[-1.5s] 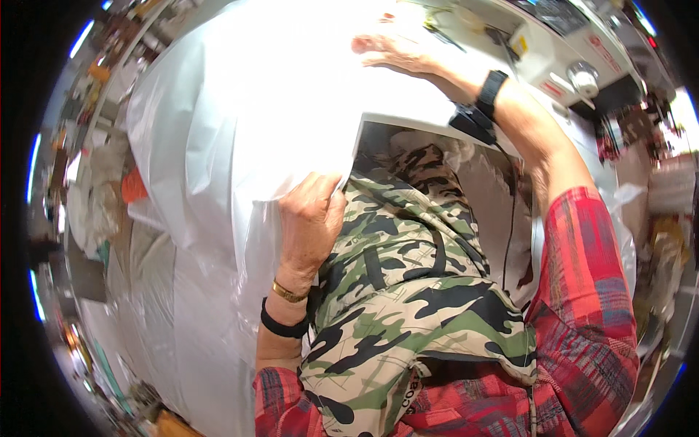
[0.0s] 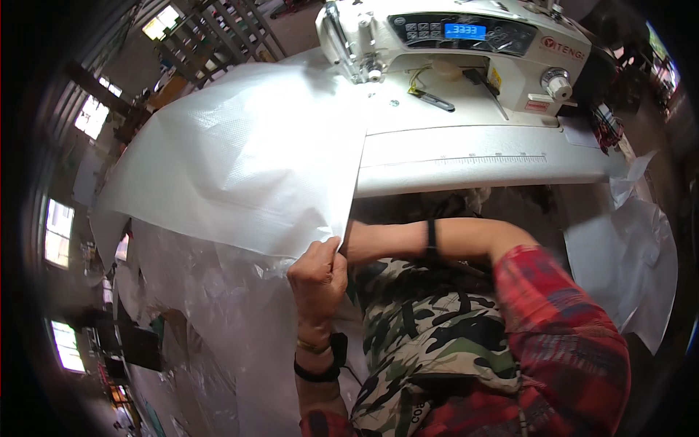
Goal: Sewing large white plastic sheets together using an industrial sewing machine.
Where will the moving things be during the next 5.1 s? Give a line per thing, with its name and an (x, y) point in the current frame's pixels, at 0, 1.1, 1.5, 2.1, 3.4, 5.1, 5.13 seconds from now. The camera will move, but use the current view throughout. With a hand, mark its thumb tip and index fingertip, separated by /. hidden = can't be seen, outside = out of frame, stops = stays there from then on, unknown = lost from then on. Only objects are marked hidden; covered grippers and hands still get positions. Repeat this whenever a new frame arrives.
large white plastic sheeting with clear liner: (257, 164) (258, 171) (266, 159) (265, 164) (255, 177) (280, 214) (277, 220)
left hand: (335, 253)/(337, 237) (370, 197)/(367, 200) (365, 140)/(362, 141) (370, 159)/(367, 157) (378, 130)/(380, 132) (220, 254)/(221, 248) (206, 278)/(206, 271)
right hand: (315, 259)/(307, 241) (371, 154)/(373, 127) (377, 143)/(372, 130) (382, 129)/(383, 128) (388, 134)/(388, 124) (409, 136)/(396, 123) (406, 139)/(393, 124)

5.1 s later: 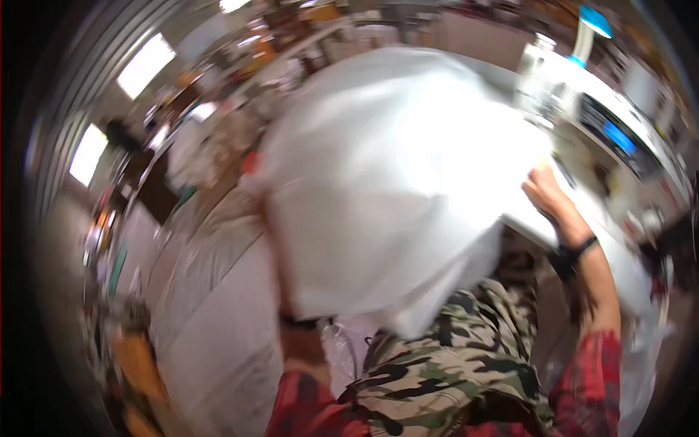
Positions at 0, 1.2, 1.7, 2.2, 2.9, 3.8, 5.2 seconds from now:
large white plastic sheeting with clear liner: (393, 175) (391, 181) (396, 207) (416, 195) (430, 177) (414, 187) (427, 180)
left hand: (293, 177)/(295, 172) (348, 225)/(340, 200) (437, 265)/(436, 260) (297, 220)/(301, 222) (337, 157)/(329, 144) (428, 297)/(436, 298) (442, 243)/(433, 236)
right hand: (526, 184)/(522, 166) (453, 261)/(447, 269) (493, 278)/(475, 265) (511, 277)/(492, 257) (501, 283)/(486, 276) (485, 261)/(494, 266) (429, 281)/(431, 276)

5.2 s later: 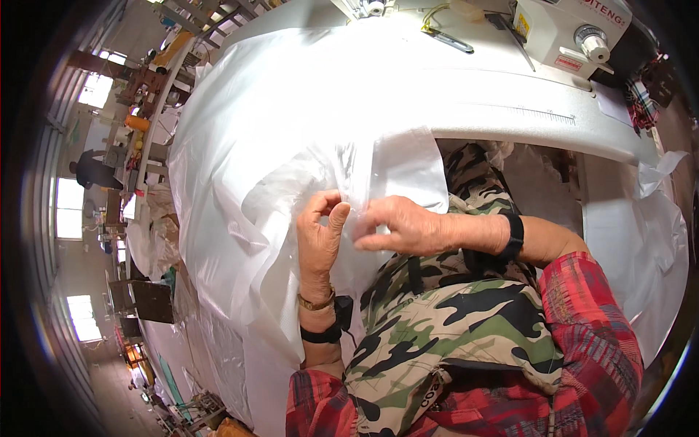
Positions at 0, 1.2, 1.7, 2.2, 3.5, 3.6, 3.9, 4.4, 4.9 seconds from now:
large white plastic sheeting with clear liner: (295, 153) (298, 154) (298, 160) (281, 186) (297, 152) (298, 151) (306, 155) (302, 159) (292, 169)
left hand: (351, 203)/(341, 199) (343, 198)/(337, 209) (348, 212)/(340, 214) (318, 246)/(298, 229) (298, 141)/(282, 154) (295, 131)/(276, 147) (331, 81)/(310, 109) (378, 182)/(371, 192) (374, 172)/(372, 183)
right hand: (358, 251)/(363, 240) (371, 173)/(370, 183) (435, 168)/(431, 182) (361, 178)/(344, 162) (376, 86)/(370, 71) (379, 73)/(375, 59) (378, 47)/(372, 33) (400, 184)/(410, 173) (398, 185)/(400, 193)

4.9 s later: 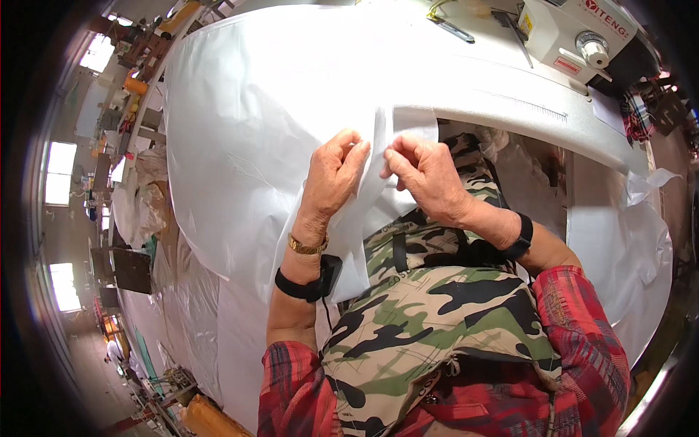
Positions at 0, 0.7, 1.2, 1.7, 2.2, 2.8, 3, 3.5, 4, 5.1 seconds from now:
large white plastic sheeting with clear liner: (284, 131) (285, 124) (276, 125) (278, 123) (279, 109) (275, 110) (274, 122) (273, 125) (270, 122) (261, 120)
left hand: (364, 142)/(361, 153) (359, 126)/(358, 148) (346, 133)/(348, 145) (340, 130)/(338, 134) (328, 129)/(327, 129) (351, 144)/(350, 144) (356, 146)/(355, 150) (361, 142)/(361, 148) (361, 147)/(358, 154) (338, 170)/(337, 169)
right hand: (386, 156)/(387, 165) (363, 176)/(371, 173) (371, 132)/(366, 141) (364, 132)/(358, 143) (325, 127)/(320, 137) (338, 145)/(335, 146) (415, 143)/(428, 146) (400, 178)/(400, 181) (355, 202)/(369, 194) (379, 122)/(372, 120)

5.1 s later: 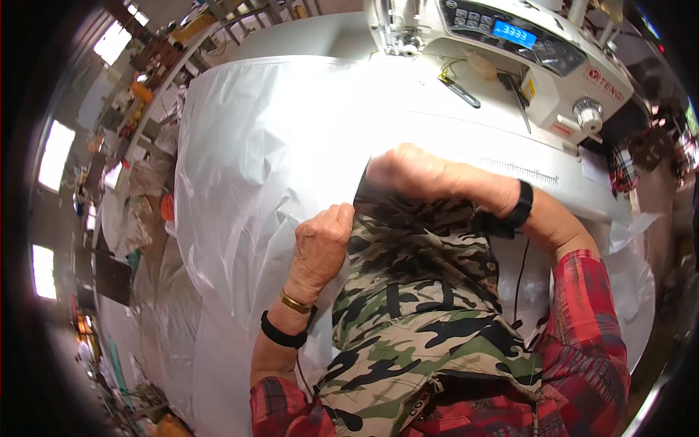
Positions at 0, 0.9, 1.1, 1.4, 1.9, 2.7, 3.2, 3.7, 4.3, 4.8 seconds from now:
large white plastic sheeting with clear liner: (273, 164) (274, 172) (276, 176) (276, 185) (279, 188) (275, 191) (287, 183) (290, 169) (292, 166) (285, 176)
left hand: (343, 222)/(343, 222) (343, 220)/(350, 183) (354, 220)/(353, 186) (365, 205)/(355, 187) (356, 193)/(352, 194) (360, 207)/(361, 194) (393, 210)/(396, 196) (391, 212)/(394, 196) (385, 203)/(390, 190) (386, 193)/(385, 179)
right hand: (384, 179)/(378, 175) (398, 91)/(392, 90) (393, 86)/(393, 87) (398, 93)/(395, 90) (403, 94)/(394, 94) (398, 96)/(395, 93) (402, 95)/(398, 85) (412, 102)/(415, 81) (400, 103)/(404, 93) (402, 96)/(407, 89)

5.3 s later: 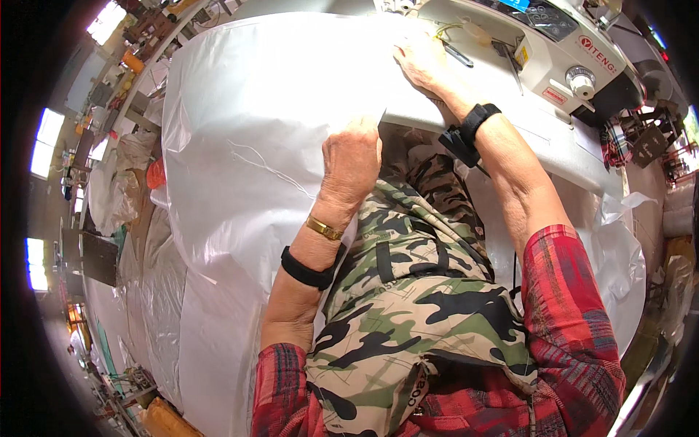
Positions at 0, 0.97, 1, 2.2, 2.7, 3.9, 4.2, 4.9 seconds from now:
large white plastic sheeting with clear liner: (268, 131) (268, 126) (267, 127) (272, 115) (274, 91) (265, 119) (268, 122) (295, 121)
left hand: (374, 135)/(371, 125) (375, 130)/(371, 125) (374, 131)/(372, 124) (391, 137)/(391, 138) (370, 121)/(366, 126) (308, 96)/(289, 76) (300, 90)/(288, 68) (292, 91)/(287, 71)
right hand: (395, 50)/(398, 43) (385, 79)/(382, 66) (385, 79)/(383, 65) (388, 92)/(394, 69) (370, 87)/(383, 63) (380, 109)/(380, 104) (349, 213)/(338, 203) (417, 199)/(416, 193)

